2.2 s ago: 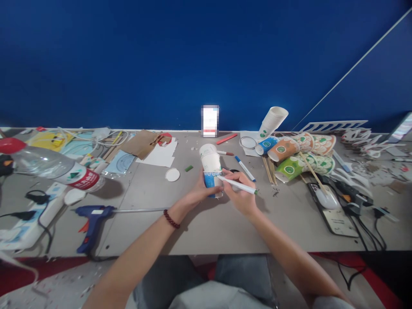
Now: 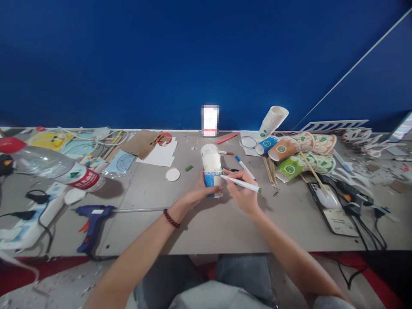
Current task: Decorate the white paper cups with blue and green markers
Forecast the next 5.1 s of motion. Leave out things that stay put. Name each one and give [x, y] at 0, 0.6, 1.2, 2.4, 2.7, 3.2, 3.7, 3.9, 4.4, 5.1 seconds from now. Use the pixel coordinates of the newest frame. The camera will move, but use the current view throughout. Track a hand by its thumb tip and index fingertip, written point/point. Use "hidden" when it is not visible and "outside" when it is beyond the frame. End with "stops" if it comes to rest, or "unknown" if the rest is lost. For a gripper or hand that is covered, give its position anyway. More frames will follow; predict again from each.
white marker with green end: [241, 183] [242, 183] [237, 185] [236, 185] [236, 184] [236, 187] [236, 187] [237, 186] [236, 188] [235, 189]
left hand: [224, 187]/[214, 166] [224, 187]/[213, 165] [205, 165]/[212, 162] stops
right hand: [227, 179]/[230, 181] [227, 177]/[231, 180] [223, 181]/[225, 182] [221, 182]/[222, 182] [222, 181]/[222, 181] [220, 184]/[222, 186] [221, 185]/[223, 188] [221, 184]/[223, 186] [221, 187]/[223, 191] [222, 190]/[223, 193]

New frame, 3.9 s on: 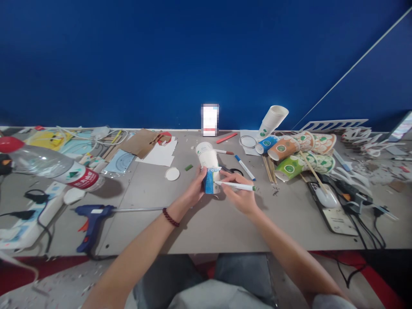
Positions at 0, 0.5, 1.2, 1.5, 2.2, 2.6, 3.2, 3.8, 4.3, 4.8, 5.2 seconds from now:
right hand: [221, 183]/[223, 185] [221, 186]/[223, 190] [221, 189]/[223, 193] [221, 189]/[223, 191] [221, 191]/[223, 194] [219, 189]/[222, 193] [223, 178]/[224, 179] stops

